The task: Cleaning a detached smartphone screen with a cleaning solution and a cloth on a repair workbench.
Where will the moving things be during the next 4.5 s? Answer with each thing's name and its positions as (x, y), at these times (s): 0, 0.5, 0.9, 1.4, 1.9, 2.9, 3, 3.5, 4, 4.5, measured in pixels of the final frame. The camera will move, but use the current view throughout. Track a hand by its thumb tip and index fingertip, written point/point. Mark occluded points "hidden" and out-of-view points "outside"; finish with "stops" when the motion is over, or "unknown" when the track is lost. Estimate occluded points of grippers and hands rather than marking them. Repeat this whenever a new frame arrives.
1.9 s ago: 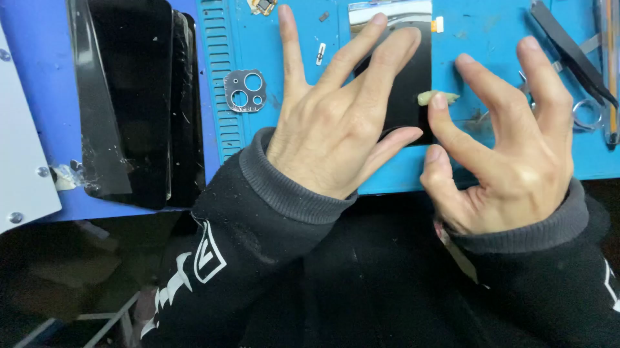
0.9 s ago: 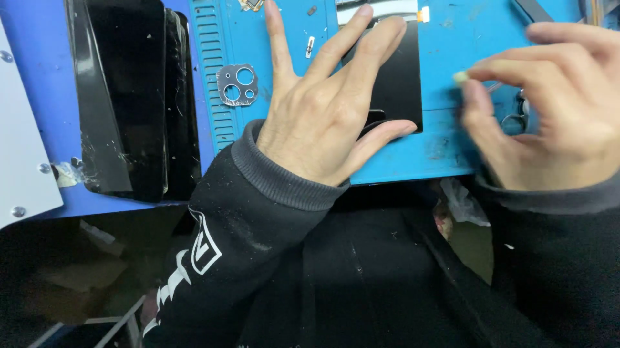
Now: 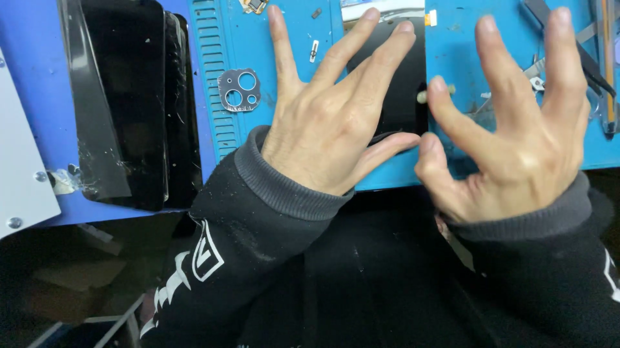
detached smartphone screen with orange flex cable: (392, 70) (391, 72) (389, 70) (390, 69) (393, 66) (377, 67) (384, 73) (375, 46) (441, 84) (422, 87)
small yellowish wad of adhesive: (433, 94) (436, 106) (425, 81) (427, 84) (429, 110) (449, 107) (451, 106) (470, 102) (551, 112) (518, 93)
left hand: (414, 144)/(402, 26) (416, 146)/(404, 28) (409, 140)/(401, 31) (409, 146)/(404, 28) (424, 138)/(392, 7) (403, 94)/outside (399, 105)/outside (337, 104)/(349, 64) (426, 124)/(434, 91) (396, 136)/(391, 38)
right hand: (436, 140)/(438, 96) (442, 159)/(435, 122) (441, 126)/(438, 77) (437, 122)/(436, 81) (446, 122)/(445, 104) (457, 111)/(466, 94) (458, 112)/(468, 89) (475, 112)/(486, 92) (506, 117)/(526, 99) (522, 111)/(546, 94)

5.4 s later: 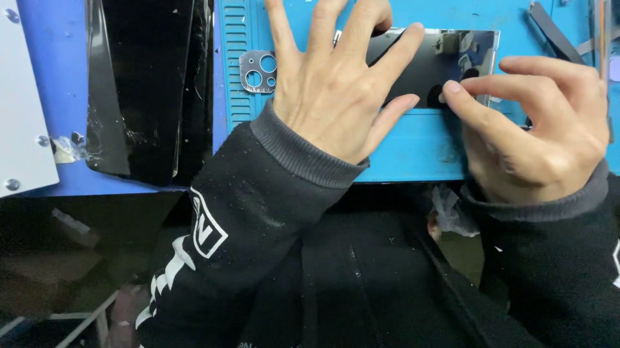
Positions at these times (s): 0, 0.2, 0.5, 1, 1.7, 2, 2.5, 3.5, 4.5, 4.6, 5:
detached smartphone screen with orange flex cable: (418, 70) (419, 69) (418, 68) (417, 68) (416, 65) (421, 66) (432, 63) (428, 60) (423, 55) (422, 56) (404, 73)
small yellowish wad of adhesive: (446, 96) (460, 96) (458, 94) (463, 91) (468, 81) (467, 95) (472, 97) (488, 88) (530, 66) (513, 59) (472, 47)
left hand: (402, 98)/(408, 25) (404, 96)/(403, 27) (404, 97)/(408, 19) (403, 95)/(410, 19) (402, 97)/(410, 20) (407, 95)/(407, 26) (411, 95)/(415, 23) (409, 115)/(399, 19) (408, 104)/(407, 13) (406, 105)/(406, 14) (450, 160)/(463, 75)
right hand: (479, 110)/(447, 92) (486, 143)/(455, 104) (461, 160)/(450, 104) (464, 146)/(446, 93) (456, 124)/(446, 82) (467, 145)/(451, 95) (469, 145)/(458, 99) (512, 102)/(503, 72) (535, 89)/(548, 47) (524, 81)/(532, 43) (506, 71)/(484, 40)

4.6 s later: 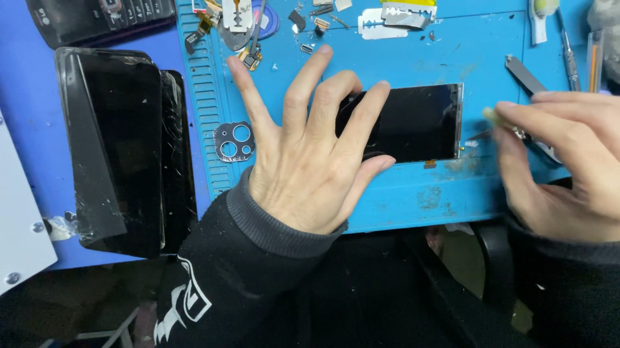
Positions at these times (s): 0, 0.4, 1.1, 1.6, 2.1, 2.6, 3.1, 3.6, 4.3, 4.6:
detached smartphone screen with orange flex cable: (399, 124) (385, 136) (390, 139) (391, 135) (393, 133) (394, 134) (396, 135) (395, 136) (394, 130) (396, 129)
small yellowish wad of adhesive: (492, 115) (450, 106) (474, 102) (476, 98) (467, 108) (469, 107) (447, 112) (460, 102) (454, 96) (452, 87)
left hand: (388, 167)/(378, 87) (436, 221)/(441, 146) (435, 211)/(435, 155) (434, 208)/(432, 152) (433, 210)/(434, 148) (437, 219)/(436, 152) (433, 208)/(429, 155) (427, 190)/(424, 157) (428, 197)/(423, 150) (429, 193)/(426, 148)
right hand: (505, 133)/(509, 105) (486, 127)/(460, 104) (504, 136)/(458, 101) (504, 134)/(455, 96) (487, 140)/(449, 118) (502, 136)/(457, 119) (467, 121)/(456, 86) (494, 126)/(440, 104) (492, 123)/(428, 93) (499, 110)/(422, 85)

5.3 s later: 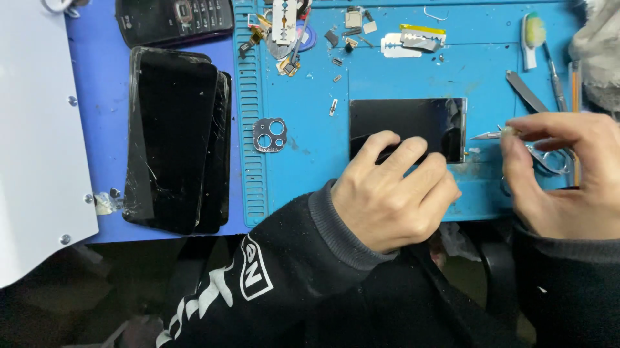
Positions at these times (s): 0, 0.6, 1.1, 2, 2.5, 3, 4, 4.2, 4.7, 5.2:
detached smartphone screen with orange flex cable: (408, 130) (457, 165) (411, 122) (427, 48) stops
dirty white cleaning cloth: (599, 63) (599, 63) (599, 63) (599, 63) (595, 20) (602, 149) (406, 161) (421, 149) (385, 266) (301, 218)
left hand: (454, 188)/(436, 180) (446, 203)/(475, 171) (378, 171)/(397, 151) (475, 160)/(521, 135) (454, 181)/(486, 146) (559, 253)/(617, 160) (222, 195)/(257, 200) (319, 241)/(280, 152) outside/(416, 326) (209, 334)/(207, 225)
right hand: (511, 144)/(525, 129) outside (609, 276)/(582, 254) outside outside outside (551, 134)/(533, 106) (581, 137)/(600, 65) unknown

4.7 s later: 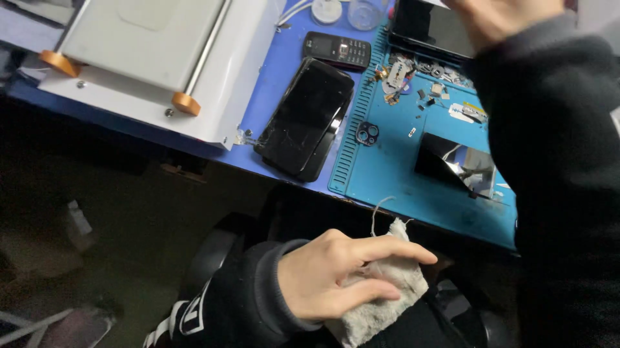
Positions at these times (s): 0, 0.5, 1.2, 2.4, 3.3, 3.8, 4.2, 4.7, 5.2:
detached smartphone screen with orange flex cable: (455, 165) (455, 165) (455, 165) (455, 165) (455, 165) (455, 165) (455, 165) (451, 166) (451, 183)
dirty white cleaning cloth: (386, 290) (335, 235) (330, 206) (336, 212) (406, 226) (444, 224) (477, 245) (532, 232) (492, 209)
clear plastic spray bottle: (366, 13) (429, 39) (408, 240) (332, 55) hidden hidden hidden hidden hidden
left hand: (396, 298)/(429, 263) (315, 224)/(337, 175) (322, 178)/(322, 117) (321, 191)/(335, 141) (443, 193)/(434, 171) (438, 180)/(437, 192) (455, 246)/(460, 230) (456, 192)/(469, 172) (463, 226)/(467, 200)
right hand: (512, 30)/(514, 3) (541, 60)/(526, 39) (396, 237)/(380, 227) unknown

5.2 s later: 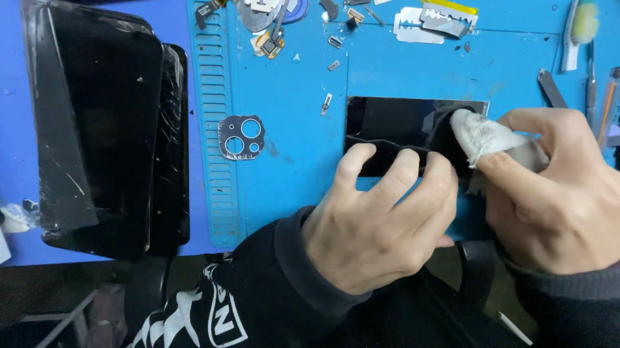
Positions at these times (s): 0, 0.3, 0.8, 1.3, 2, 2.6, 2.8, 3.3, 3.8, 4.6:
dirty white cleaning cloth: (492, 143) (481, 134) (475, 141) (485, 136) (485, 127) (481, 122) (480, 120) (493, 127) (485, 121) (453, 115)
left hand: (443, 226)/(445, 181) (445, 208)/(439, 180) (445, 216)/(441, 177) (447, 206)/(443, 172) (438, 225)/(429, 198) (434, 221)/(422, 200) (436, 219)/(420, 201) (435, 216)/(422, 197) (436, 214)/(421, 199) (433, 219)/(417, 203)
right hand: (500, 172)/(481, 150) (494, 172)/(463, 143) (490, 168)/(461, 142) (500, 169)/(468, 144) (495, 154)/(467, 135) (500, 152)/(467, 133) (499, 151)/(469, 135) (505, 149)/(476, 129) (490, 139)/(462, 127) (478, 141)/(449, 127)

